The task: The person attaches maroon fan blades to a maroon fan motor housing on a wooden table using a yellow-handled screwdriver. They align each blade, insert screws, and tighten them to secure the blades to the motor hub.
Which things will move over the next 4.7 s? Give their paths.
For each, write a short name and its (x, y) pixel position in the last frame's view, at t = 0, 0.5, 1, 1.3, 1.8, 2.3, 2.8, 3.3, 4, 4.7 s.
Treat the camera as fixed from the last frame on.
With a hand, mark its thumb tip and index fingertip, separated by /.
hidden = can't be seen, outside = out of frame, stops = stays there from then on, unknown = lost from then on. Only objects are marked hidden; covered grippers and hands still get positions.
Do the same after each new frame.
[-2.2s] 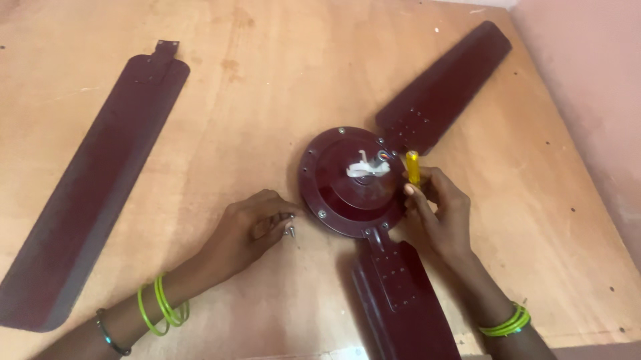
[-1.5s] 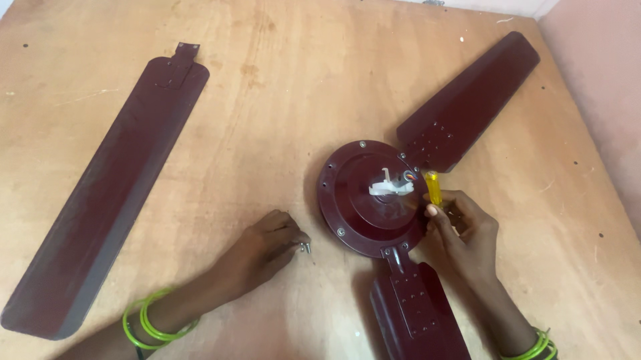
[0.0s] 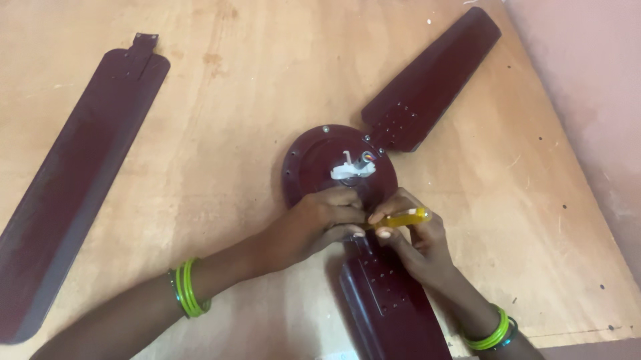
yellow-handled screwdriver: (403, 219) (393, 220) (391, 213) (395, 215) (393, 220) (394, 221) (395, 230) (396, 217) (400, 224) (397, 226)
right hand: (378, 228)/(376, 218) (367, 233)/(373, 213) (369, 227)/(375, 211) (368, 231)/(373, 213) (372, 231)/(373, 212) (376, 233)/(372, 211) (383, 233)/(374, 229) (374, 229)/(378, 204) (380, 229)/(382, 222) (377, 231)/(386, 213)

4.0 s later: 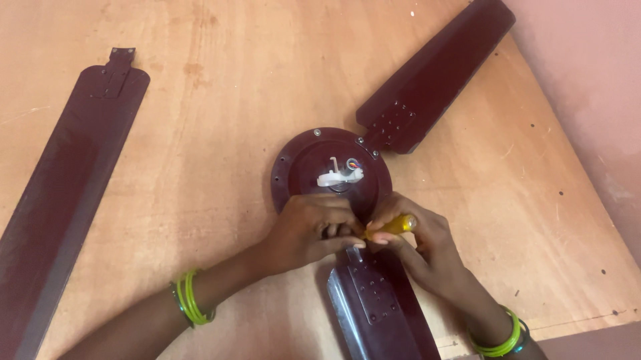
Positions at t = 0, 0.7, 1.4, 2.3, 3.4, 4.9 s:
yellow-handled screwdriver: (394, 227) (391, 230) (390, 240) (393, 239) (386, 220) (391, 233)
right hand: (374, 234)/(375, 226) (370, 236)/(379, 217) (375, 251)/(371, 235) (419, 229)/(400, 267) (408, 196)/(407, 241) (415, 223)/(416, 250)

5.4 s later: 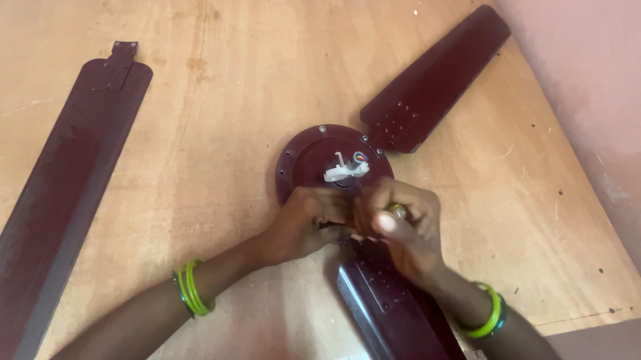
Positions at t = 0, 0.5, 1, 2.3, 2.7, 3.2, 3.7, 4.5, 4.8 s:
yellow-handled screwdriver: (395, 213) (405, 239) (382, 217) (380, 224) (377, 243) (400, 235) (401, 216) (371, 216) (371, 213)
left hand: (353, 238)/(362, 229) (346, 244)/(360, 229) (355, 237)/(362, 229) (337, 239)/(357, 230) (343, 244)/(357, 229) (352, 245)/(356, 227) (329, 287)/(344, 265) (365, 308)/(383, 281) (366, 309)/(380, 288)
right hand: (386, 218)/(385, 232) (434, 243)/(423, 253) (388, 198)/(374, 222) (369, 221)/(372, 243) (395, 241)/(400, 258) (501, 234)/(467, 250) (426, 181)/(432, 205) (360, 221)/(354, 216) (359, 224)/(352, 205)

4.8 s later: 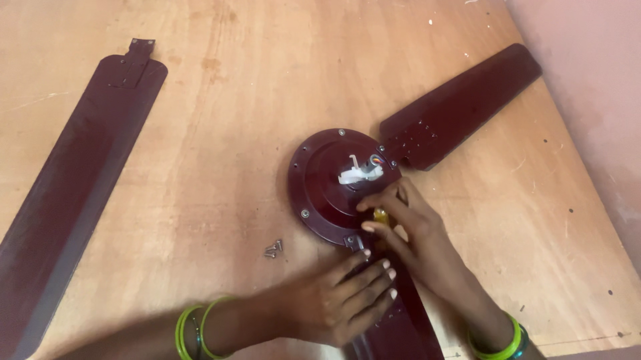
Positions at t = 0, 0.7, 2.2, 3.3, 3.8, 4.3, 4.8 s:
yellow-handled screwdriver: (381, 217) (398, 216) (397, 218) (404, 213) (397, 217) (393, 218) (383, 227)
right hand: (368, 227)/(362, 208) (391, 219)/(401, 181) (392, 217)/(405, 183) (410, 198)/(418, 178) (393, 212)/(416, 181) (377, 224)/(410, 196) (378, 230)/(390, 206)

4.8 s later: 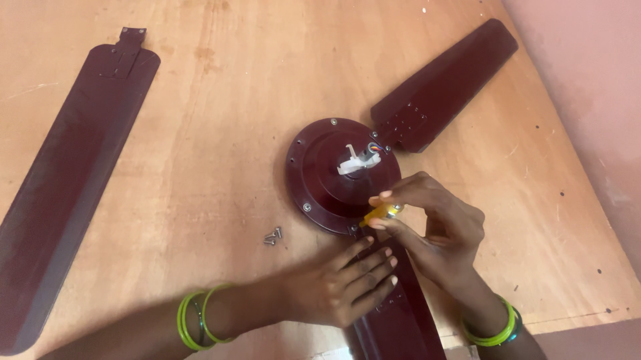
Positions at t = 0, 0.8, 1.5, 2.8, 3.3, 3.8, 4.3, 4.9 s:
yellow-handled screwdriver: (381, 213) (369, 212) (376, 230) (368, 204) (370, 220) (366, 207) (369, 212) (365, 218)
left hand: (366, 297)/(386, 279) (370, 292)/(390, 275) (368, 294)/(388, 276) (377, 293)/(391, 277) (379, 288)/(390, 277) (377, 293)/(392, 275) stops
right hand: (376, 217)/(387, 192) (351, 226)/(363, 193) (380, 232)/(356, 206) (367, 214)/(361, 178) (359, 238)/(358, 215) (368, 210)/(362, 187) (359, 224)/(364, 200) (381, 220)/(362, 209)

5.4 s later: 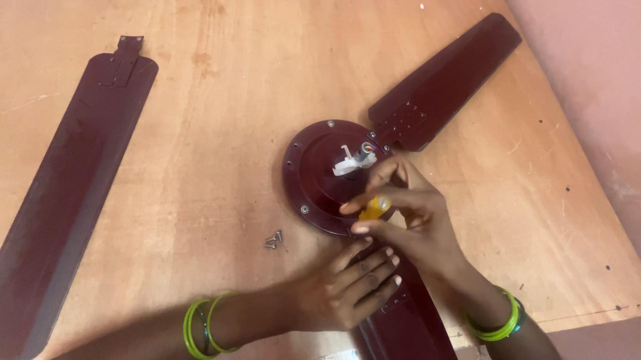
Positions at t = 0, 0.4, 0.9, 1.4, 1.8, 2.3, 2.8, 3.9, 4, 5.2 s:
yellow-handled screwdriver: (375, 209) (376, 204) (376, 234) (400, 181) (377, 214) (362, 221) (368, 223) (360, 220) (360, 220) (370, 222)
right hand: (360, 231)/(355, 210) (376, 221)/(365, 176) (380, 212)/(355, 219) (381, 167)/(383, 187) (365, 239)/(370, 220) (357, 236)/(367, 232) (358, 243)/(364, 223) (351, 231)/(363, 231) (353, 230)/(364, 230) (354, 242)/(369, 226)

